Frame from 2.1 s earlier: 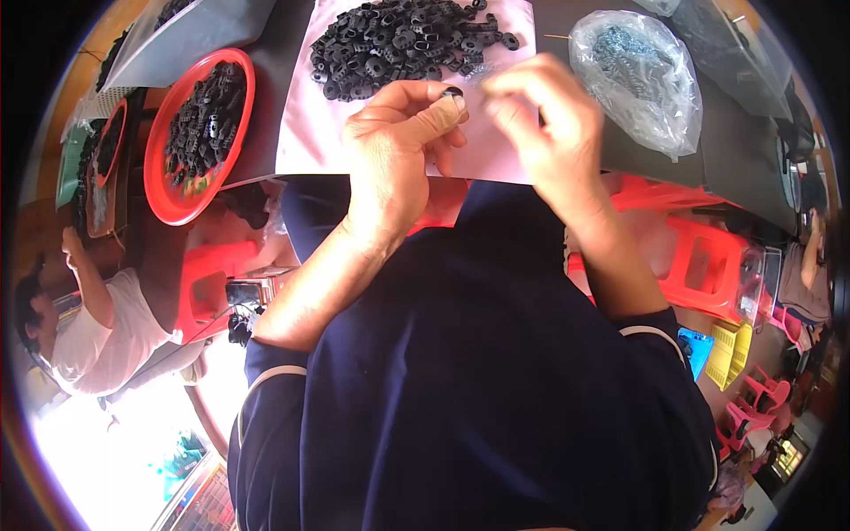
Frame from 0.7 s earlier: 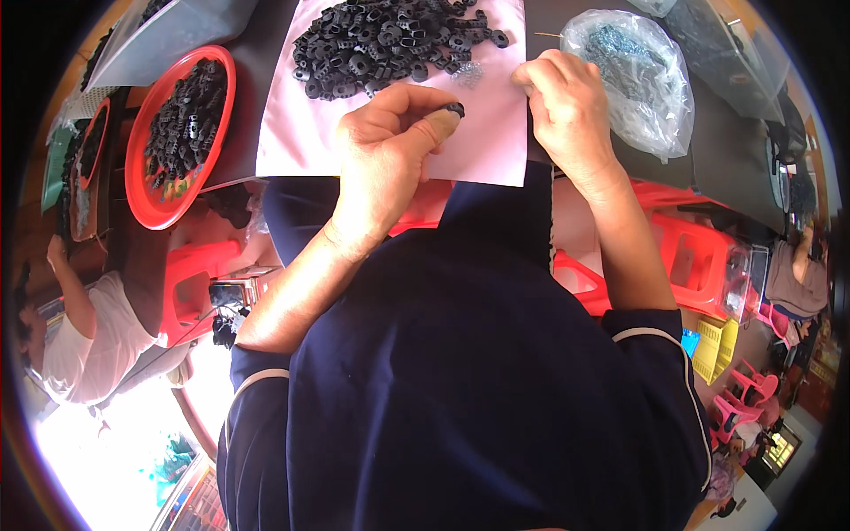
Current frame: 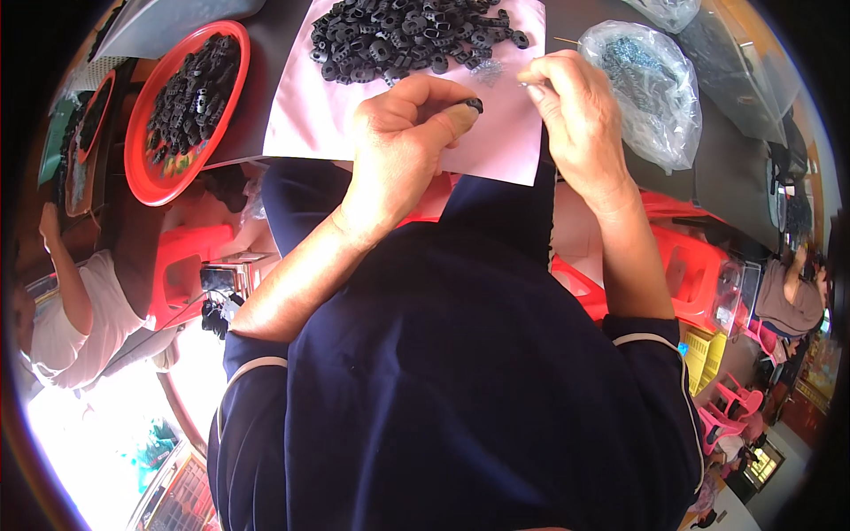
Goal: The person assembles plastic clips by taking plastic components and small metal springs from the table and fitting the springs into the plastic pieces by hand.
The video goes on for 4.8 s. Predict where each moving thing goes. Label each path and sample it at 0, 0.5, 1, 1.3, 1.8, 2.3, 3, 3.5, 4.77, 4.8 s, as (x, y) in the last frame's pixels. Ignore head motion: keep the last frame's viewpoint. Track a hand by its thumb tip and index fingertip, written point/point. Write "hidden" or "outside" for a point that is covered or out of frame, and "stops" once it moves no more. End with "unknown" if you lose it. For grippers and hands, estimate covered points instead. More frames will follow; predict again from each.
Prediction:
round black plastic clip housing: (474, 105) (470, 99) (468, 99) (466, 99) (468, 100) (467, 99) (461, 92) (460, 98) (466, 96) (468, 97)
small metal spring: (521, 84) (477, 95) hidden hidden hidden hidden hidden hidden hidden hidden
left hand: (468, 110)/(470, 100) (463, 108)/(464, 100) (461, 113)/(461, 107) (462, 105)/(461, 99) (461, 103)/(465, 96) (463, 108)/(464, 99) (455, 97)/(459, 90) (460, 103)/(458, 95) stops
right hand: (538, 93)/(531, 83) (489, 97)/(485, 88) (484, 108)/(465, 94) (491, 101)/(484, 85) (542, 23)/(536, 17) (515, 34)/(518, 32) (488, 86)/(486, 83) (479, 92)/(478, 82) (488, 102)/(478, 78) (489, 105)/(478, 81)

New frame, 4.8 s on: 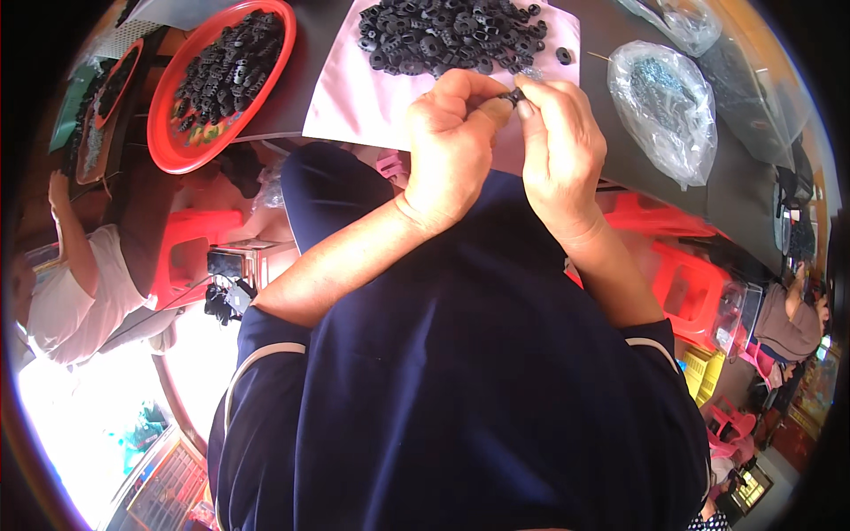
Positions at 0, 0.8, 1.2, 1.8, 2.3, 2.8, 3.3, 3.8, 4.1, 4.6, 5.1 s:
round black plastic clip housing: (564, 56) (564, 56) (567, 60) (562, 65) (570, 76) (538, 83) (501, 93) (518, 87) (517, 87) (518, 90) (518, 95)
left hand: (501, 107)/(501, 101) (231, 22)/(221, 6) (465, 109)/(472, 96) (499, 115)/(506, 108) (505, 106)/(507, 99) (522, 119)/(515, 125) (492, 93)/(500, 90) (509, 92)/(513, 84) (511, 93)/(507, 88) (508, 96)/(506, 90) (512, 108)/(510, 99)
right hand: (529, 108)/(523, 84) (622, 96)/(629, 80) (575, 70)/(572, 55) (569, 73)/(566, 65) (561, 79)/(564, 69) (534, 126)/(533, 107) (552, 83)/(540, 70) (540, 79)/(537, 69) (528, 72)/(525, 61) (554, 67)/(555, 57) (554, 37)/(545, 26)

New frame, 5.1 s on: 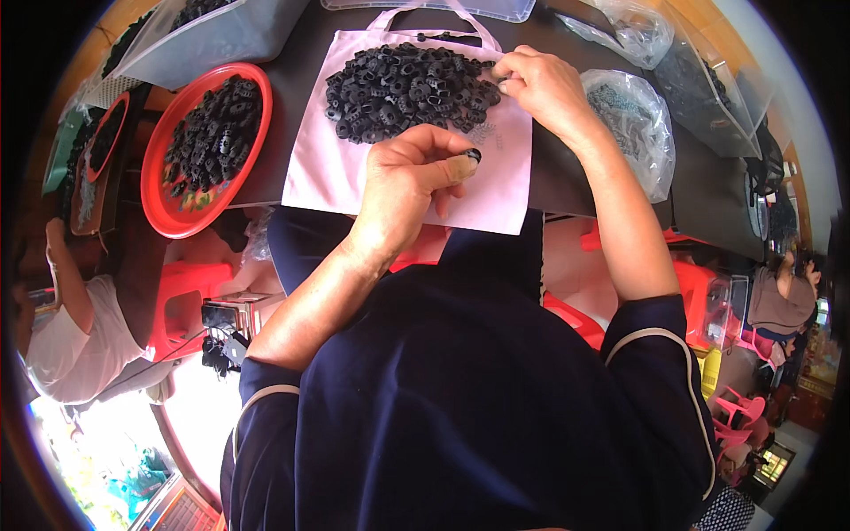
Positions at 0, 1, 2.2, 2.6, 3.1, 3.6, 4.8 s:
small black plastic clip insert: (499, 80) (480, 135) (487, 148) (481, 152) (483, 143) hidden hidden
left hand: (471, 164)/(469, 155) (466, 150)/(465, 142) (474, 160)/(473, 154) (471, 164)/(469, 158) (471, 156)/(470, 152) (475, 161)/(474, 155) (430, 152)/(433, 142)
right hand: (509, 80)/(501, 71) (490, 132)/(474, 126) (503, 147)/(492, 132) (498, 153)/(480, 138) (493, 150)/(491, 124) (494, 165)/(484, 145) (450, 37)/(446, 37)

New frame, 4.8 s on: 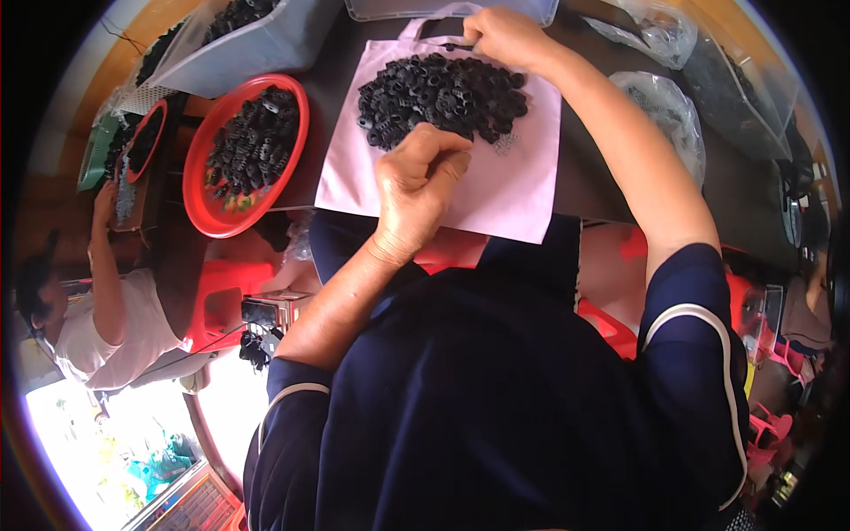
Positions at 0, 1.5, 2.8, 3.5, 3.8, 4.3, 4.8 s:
round black plastic clip housing: hidden hidden hidden hidden hidden (507, 114) (483, 185)
left hand: (462, 159)/(465, 150) (445, 42)/(437, 32) (450, 155)/(447, 151) (454, 183)/(452, 178) (472, 177)/(467, 169) (472, 170)/(470, 160) (478, 182)/(482, 186)
right hand: (479, 45)/(475, 44) (466, 36)/(455, 35) (535, 89)/(532, 87) (512, 113)/(515, 102) (515, 98)/(518, 94) (510, 123)/(515, 115) (521, 178)/(527, 176)

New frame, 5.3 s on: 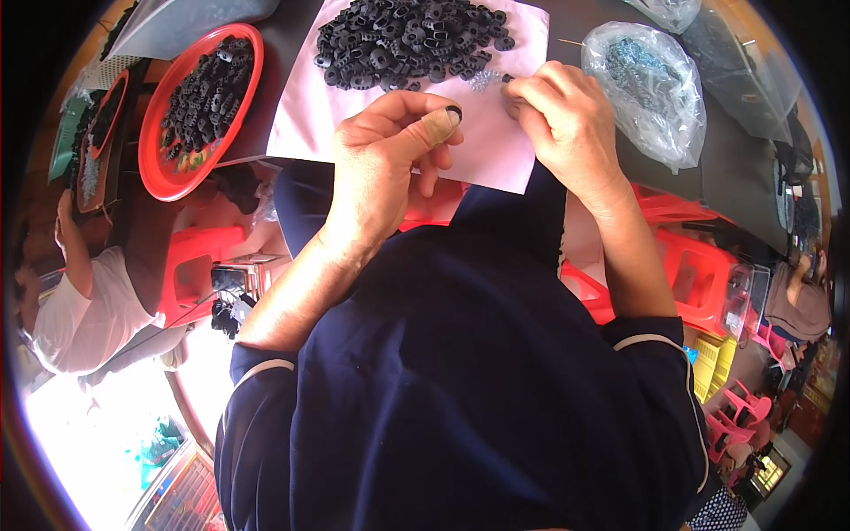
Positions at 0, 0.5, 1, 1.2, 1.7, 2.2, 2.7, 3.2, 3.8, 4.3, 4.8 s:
round black plastic clip housing: (454, 113) (471, 111) (472, 112) (472, 111) (472, 112) (476, 111) (475, 111) (477, 112) (475, 111) (411, 31) (336, 47)
left hand: (448, 115)/(449, 115) (466, 119)/(467, 113) (465, 119)/(468, 113) (466, 118)/(469, 112) (469, 121)/(472, 115) (468, 120)/(473, 113) (475, 116)/(477, 110) (477, 117)/(476, 111) (474, 116)/(475, 112) (402, 38)/(410, 35) (328, 55)/(335, 44)
right hand: (521, 105)/(515, 95) (519, 100)/(520, 93) (528, 105)/(521, 95) (537, 111)/(528, 99) (549, 134)/(543, 124) (534, 119)/(534, 113) (500, 118)/(490, 102) (528, 64)/(517, 58) (529, 71)/(512, 64) (478, 61)/(470, 57) (424, 106)/(421, 101)

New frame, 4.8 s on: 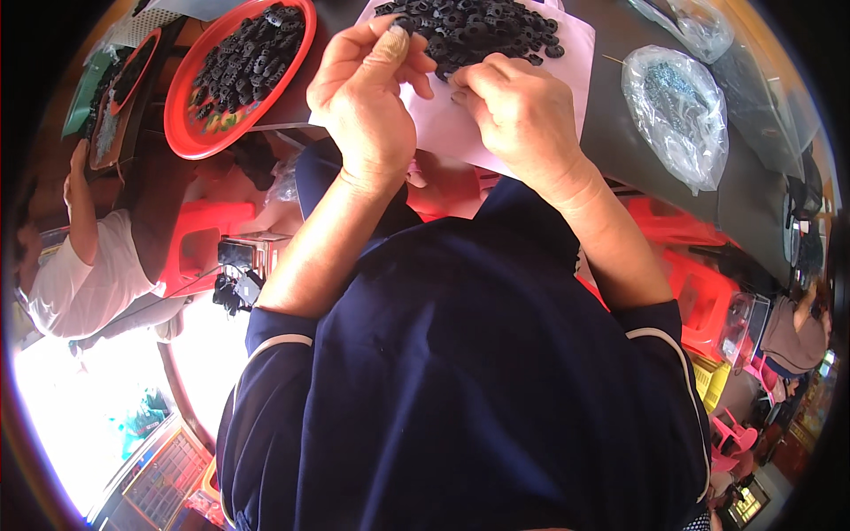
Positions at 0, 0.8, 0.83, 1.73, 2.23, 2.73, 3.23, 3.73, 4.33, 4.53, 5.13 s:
round black plastic clip housing: (402, 25) (436, 63) (435, 62) (493, 93) (492, 90) (497, 91) (499, 91) (498, 91) (497, 91) (498, 93) hidden
left hand: (393, 31)/(401, 23) (430, 67)/(434, 56) (429, 67)/(433, 56) (485, 92)/(491, 84) (490, 94)/(493, 86) (491, 98)/(493, 94) (490, 100)/(492, 96) (486, 100)/(489, 94) (488, 95)/(491, 87) (485, 92)/(495, 88) (514, 105)/(521, 94)
right hand: (473, 98)/(472, 93) (474, 109)/(469, 100) (473, 109)/(468, 101) (520, 83)/(506, 59) (511, 89)/(504, 70) (515, 85)/(501, 65) (518, 84)/(499, 64) (512, 85)/(494, 70) (515, 95)/(523, 88) (513, 101)/(523, 97) (558, 101)/(565, 92)

